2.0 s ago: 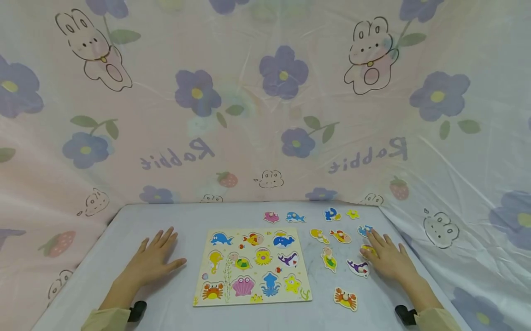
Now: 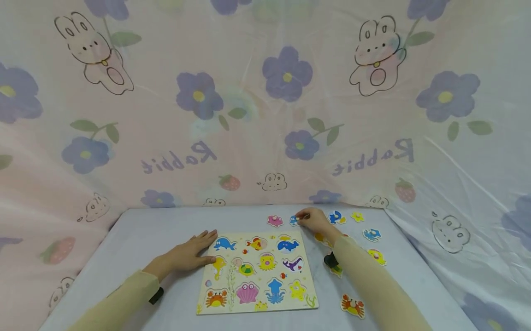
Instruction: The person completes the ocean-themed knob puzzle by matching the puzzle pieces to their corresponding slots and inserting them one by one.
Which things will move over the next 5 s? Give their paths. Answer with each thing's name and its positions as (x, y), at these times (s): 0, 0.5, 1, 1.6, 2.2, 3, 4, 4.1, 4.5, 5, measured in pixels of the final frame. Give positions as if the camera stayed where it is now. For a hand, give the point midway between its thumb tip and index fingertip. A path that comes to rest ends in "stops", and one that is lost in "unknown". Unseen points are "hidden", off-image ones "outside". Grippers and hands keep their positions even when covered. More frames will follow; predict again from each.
light blue dolphin puzzle piece: (296, 221) (296, 221) (282, 219) (237, 240) (221, 244) stops
right hand: (299, 220) (300, 220) (285, 220) (240, 240) (223, 243) (223, 243) (233, 233) (238, 231) (271, 221) (331, 221)

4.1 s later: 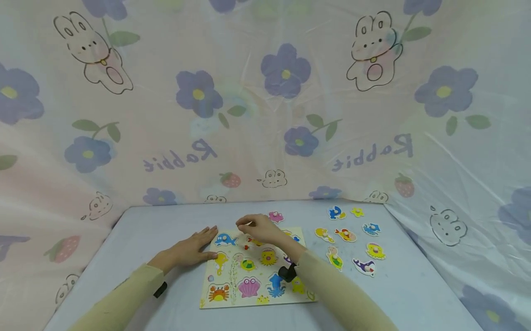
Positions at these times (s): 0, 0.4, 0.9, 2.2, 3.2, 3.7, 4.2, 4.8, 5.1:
red and yellow fish puzzle piece: (345, 235) (345, 235) (345, 235) (343, 234) (319, 227) (286, 229) (265, 237) (258, 240) (257, 240)
left hand: (219, 243) (219, 244) (219, 243) (223, 255) (226, 257) stops
right hand: (239, 228) (272, 217) (331, 216) (347, 235) (322, 226) (287, 229) (266, 238) (259, 241) (257, 240)

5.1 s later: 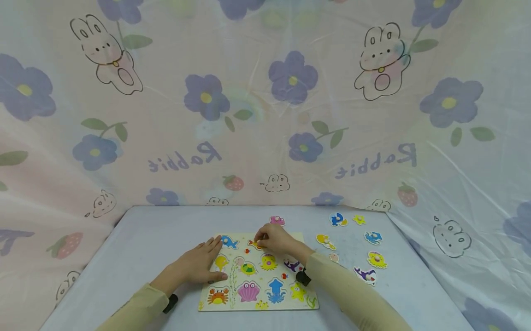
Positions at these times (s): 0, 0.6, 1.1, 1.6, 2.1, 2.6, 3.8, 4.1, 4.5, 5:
right hand: (257, 244) (257, 244) (259, 240) (272, 229) (315, 219) (340, 210) (341, 221) (341, 220) (341, 219) (330, 219)

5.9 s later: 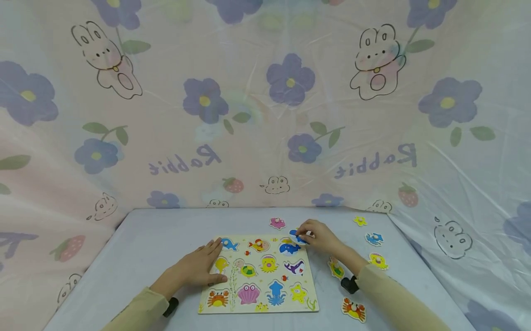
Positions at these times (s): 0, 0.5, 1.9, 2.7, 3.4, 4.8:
dark blue whale puzzle piece: (299, 236) (288, 247) stops
right hand: (301, 238) (291, 247) (290, 248) (314, 231) (328, 241) (324, 240)

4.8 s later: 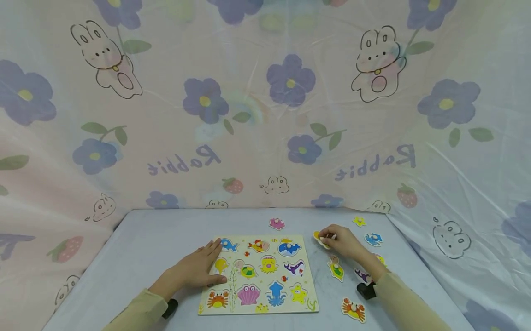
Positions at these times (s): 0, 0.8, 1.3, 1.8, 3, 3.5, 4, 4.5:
yellow seahorse puzzle piece: (320, 239) (288, 241) (259, 253) (235, 258) (219, 271) stops
right hand: (323, 240) (289, 243) (258, 251) (233, 259) (219, 272) (218, 272) (223, 257) (254, 246)

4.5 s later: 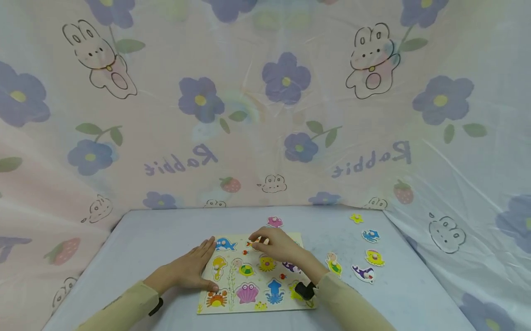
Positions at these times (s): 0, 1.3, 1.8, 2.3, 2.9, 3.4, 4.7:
green turtle puzzle piece: (334, 265) (335, 265) (335, 266) (333, 265) (313, 258) (283, 260) (243, 266)
right hand: (252, 245) (334, 263) (334, 267) (333, 264) (311, 258) (285, 261) (242, 270)

